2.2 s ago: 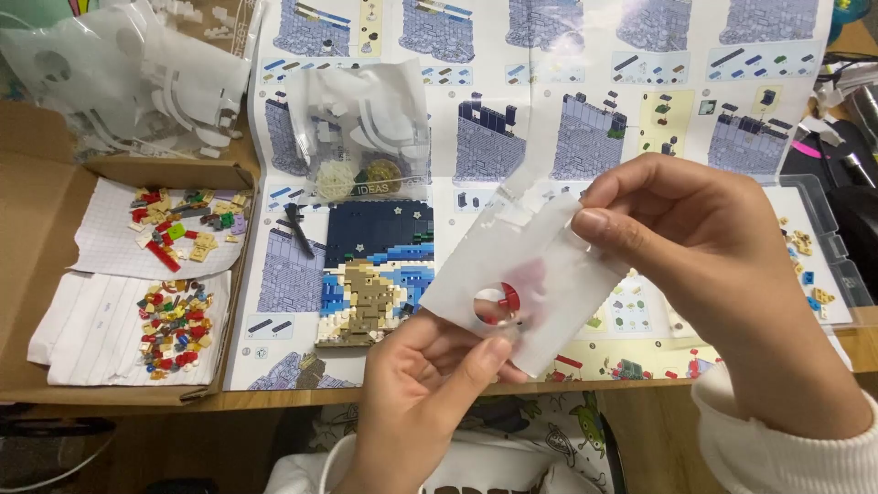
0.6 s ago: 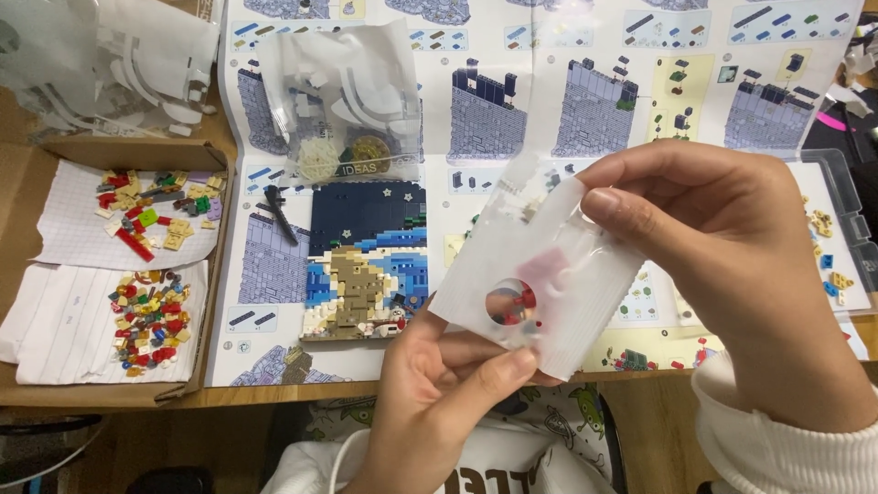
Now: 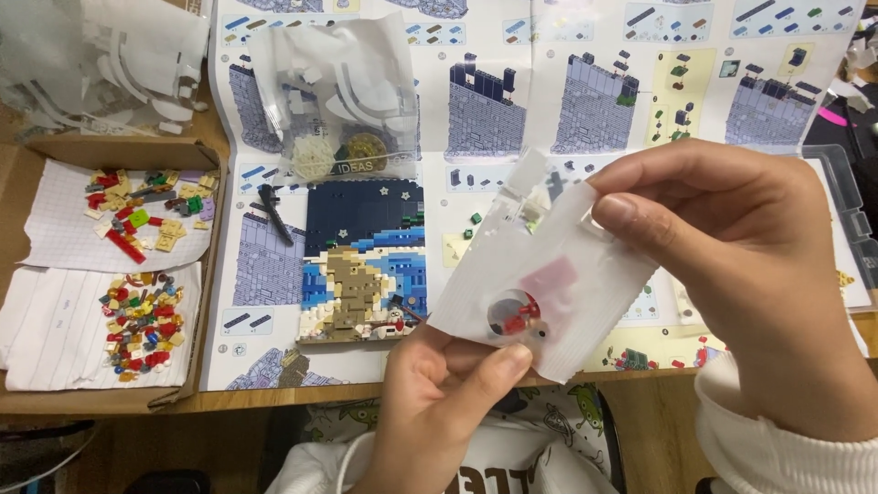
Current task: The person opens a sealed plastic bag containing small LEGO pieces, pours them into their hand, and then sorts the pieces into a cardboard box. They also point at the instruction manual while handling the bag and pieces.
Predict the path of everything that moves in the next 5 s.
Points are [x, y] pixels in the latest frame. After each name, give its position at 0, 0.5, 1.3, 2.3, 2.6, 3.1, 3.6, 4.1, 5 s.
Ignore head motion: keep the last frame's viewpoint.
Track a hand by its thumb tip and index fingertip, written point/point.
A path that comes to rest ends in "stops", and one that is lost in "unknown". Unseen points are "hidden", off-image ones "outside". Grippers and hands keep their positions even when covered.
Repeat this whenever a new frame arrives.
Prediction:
small white plastic bag of LEGO pieces: [540, 269] [518, 182] [647, 230] [609, 276] [579, 274] [553, 267] [546, 260] [579, 192] [672, 238]
left hand: [524, 353]/[540, 335] [413, 192]/[527, 211] [633, 238]/[544, 176] [565, 327]/[564, 200] [511, 262]/[559, 221] [484, 252]/[526, 222] [477, 263]/[509, 240] [476, 231]/[493, 183] [578, 267]/[577, 240]
right hand: [600, 203]/[593, 193] [553, 133]/[555, 131] [779, 215]/[699, 207] [697, 284]/[658, 265] [665, 277]/[628, 263] [636, 267]/[586, 253] [619, 259]/[576, 243] [654, 201]/[621, 177] [767, 246]/[717, 272]

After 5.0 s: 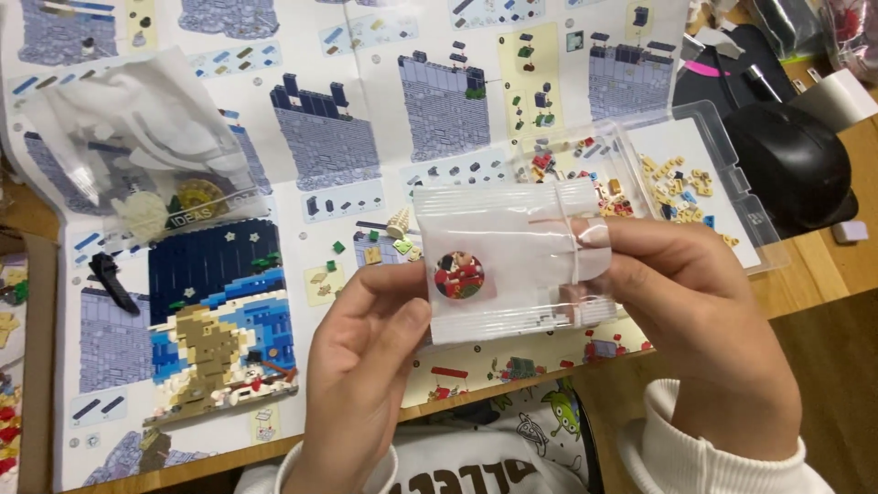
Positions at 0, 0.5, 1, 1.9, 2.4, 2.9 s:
small white plastic bag of LEGO pieces: [513, 261] [489, 285] [470, 309] [461, 314] [468, 315] [423, 308]
left hand: [422, 308]/[428, 274] [402, 330]/[390, 275] [390, 316]/[389, 306] [378, 317]/[379, 301] [384, 323]/[378, 307] [324, 306]/[346, 286]
right hand: [596, 261]/[565, 290] [565, 280]/[538, 298] [563, 298]/[531, 272] [534, 307]/[509, 307] [547, 312]/[516, 306] [484, 334]/[456, 309]

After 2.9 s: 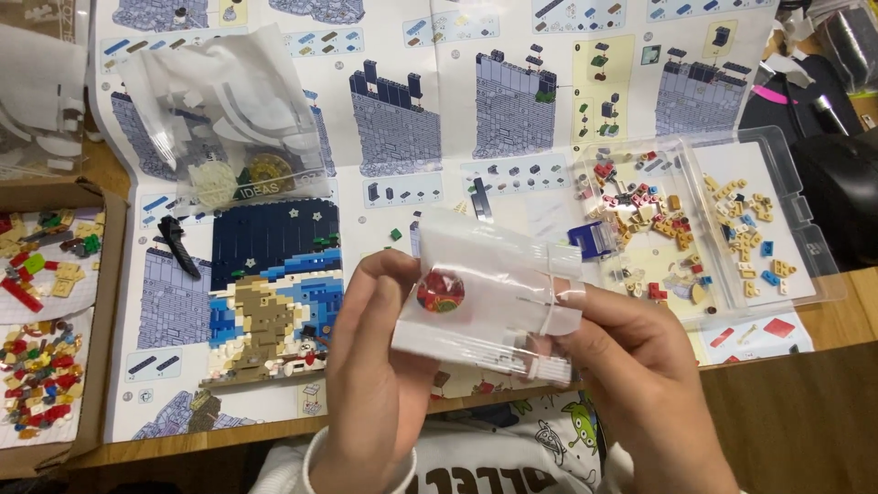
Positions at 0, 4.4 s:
small white plastic bag of LEGO pieces: [488, 298] [361, 274]
left hand: [397, 285]/[413, 269] outside
right hand: [547, 330]/[517, 303] [395, 272]/[413, 308]

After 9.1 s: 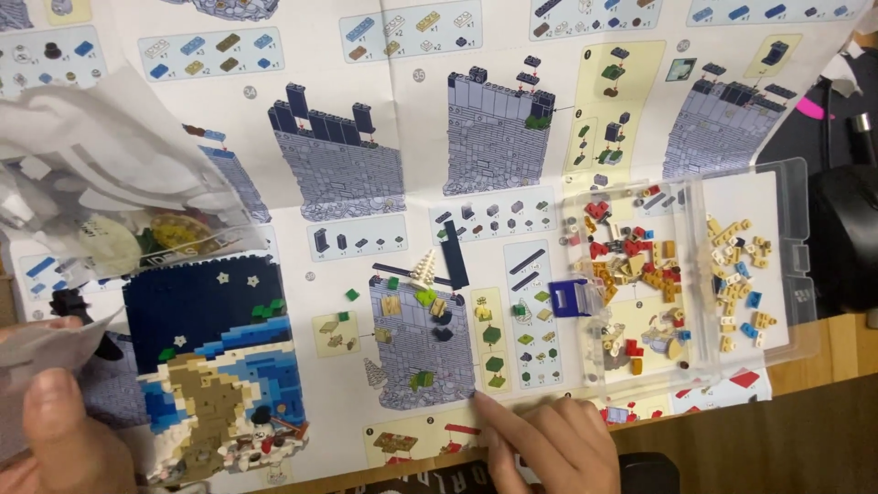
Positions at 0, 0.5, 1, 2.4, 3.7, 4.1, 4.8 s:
small white plastic bag of LEGO pieces: [41, 377] [64, 345] [79, 323] [5, 471] [17, 471] [18, 472] [25, 467]
right hand: [495, 421]/[477, 395] [534, 413]/[541, 366] [540, 423]/[535, 387] [375, 417]/[362, 379] [386, 408]/[369, 384] stops

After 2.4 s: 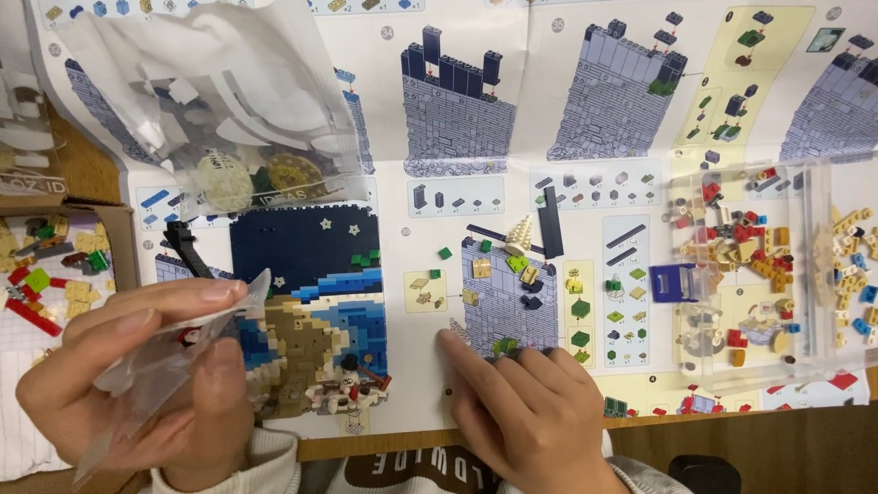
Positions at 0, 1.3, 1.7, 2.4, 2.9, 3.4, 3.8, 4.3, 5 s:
small white plastic bag of LEGO pieces: [162, 364] [171, 366] [173, 367] [174, 365] [176, 362] [180, 337] [198, 312] [160, 339] [174, 374]
left hand: [226, 335]/[141, 312] [230, 344]/[150, 310] [230, 336]/[150, 307] [234, 343]/[156, 305] [234, 333]/[159, 304] [219, 314]/[216, 291] [204, 325]/[208, 282] [197, 347]/[200, 289] [231, 374]/[160, 312]
right hand: [461, 373]/[452, 333] [474, 364]/[460, 339] [474, 364]/[461, 333] [473, 365]/[460, 334] [470, 371]/[459, 349] [469, 455]/[451, 419] [490, 435]/[459, 417] [490, 388]/[473, 371] [461, 362]/[454, 313]

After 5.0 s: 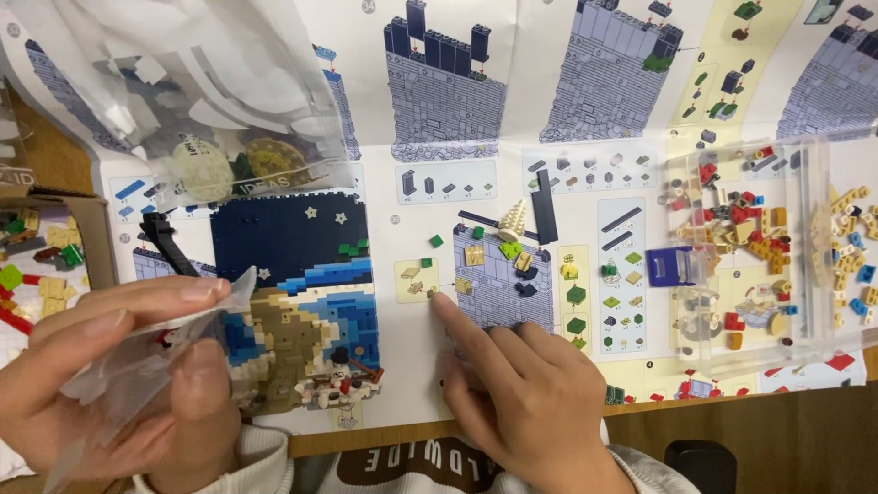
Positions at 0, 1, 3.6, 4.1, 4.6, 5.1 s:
small white plastic bag of LEGO pieces: [144, 370] [124, 408] outside outside outside outside
left hand: [209, 370]/[125, 305] [167, 369]/[120, 350] outside/[105, 472] outside/[85, 475] outside/[82, 480] outside/[91, 466]

